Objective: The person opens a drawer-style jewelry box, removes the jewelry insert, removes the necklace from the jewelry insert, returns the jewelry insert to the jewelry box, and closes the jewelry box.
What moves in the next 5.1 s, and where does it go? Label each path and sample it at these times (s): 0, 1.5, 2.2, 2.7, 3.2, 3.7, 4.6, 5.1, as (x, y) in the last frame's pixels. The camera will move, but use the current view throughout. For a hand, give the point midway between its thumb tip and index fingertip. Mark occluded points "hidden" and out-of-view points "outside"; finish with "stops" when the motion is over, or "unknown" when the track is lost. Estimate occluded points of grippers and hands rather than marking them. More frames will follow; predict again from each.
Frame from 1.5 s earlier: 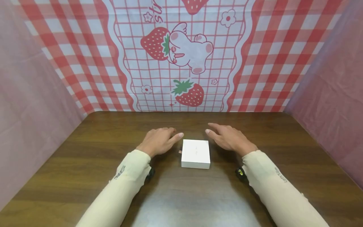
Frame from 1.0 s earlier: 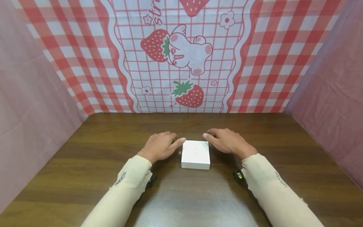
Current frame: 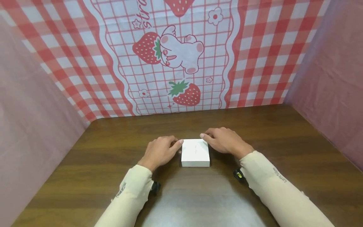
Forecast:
left hand: (184, 142) (184, 148) (183, 152) stops
right hand: (206, 135) (201, 142) (201, 143) (202, 144) (200, 146) (199, 146) (198, 149) (197, 149)

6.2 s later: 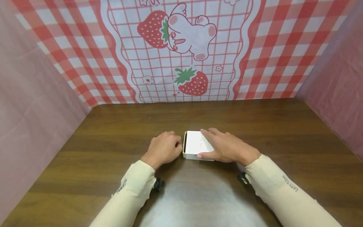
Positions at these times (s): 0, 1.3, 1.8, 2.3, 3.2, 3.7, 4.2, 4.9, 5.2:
left hand: (182, 147) (185, 141) (185, 143) (185, 143) (187, 135) stops

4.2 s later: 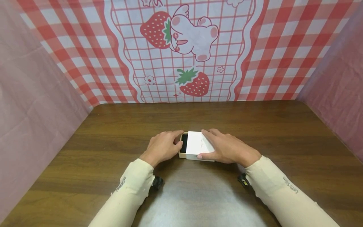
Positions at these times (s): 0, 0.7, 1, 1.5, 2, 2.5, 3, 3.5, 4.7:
left hand: (186, 136) (186, 136) (185, 136) (184, 137) (183, 137) (182, 137) (181, 136) stops

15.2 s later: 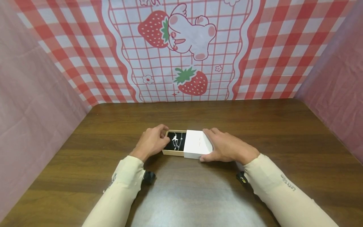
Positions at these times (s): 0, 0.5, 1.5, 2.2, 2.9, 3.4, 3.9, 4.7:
left hand: (171, 133) (173, 132) (181, 139) stops

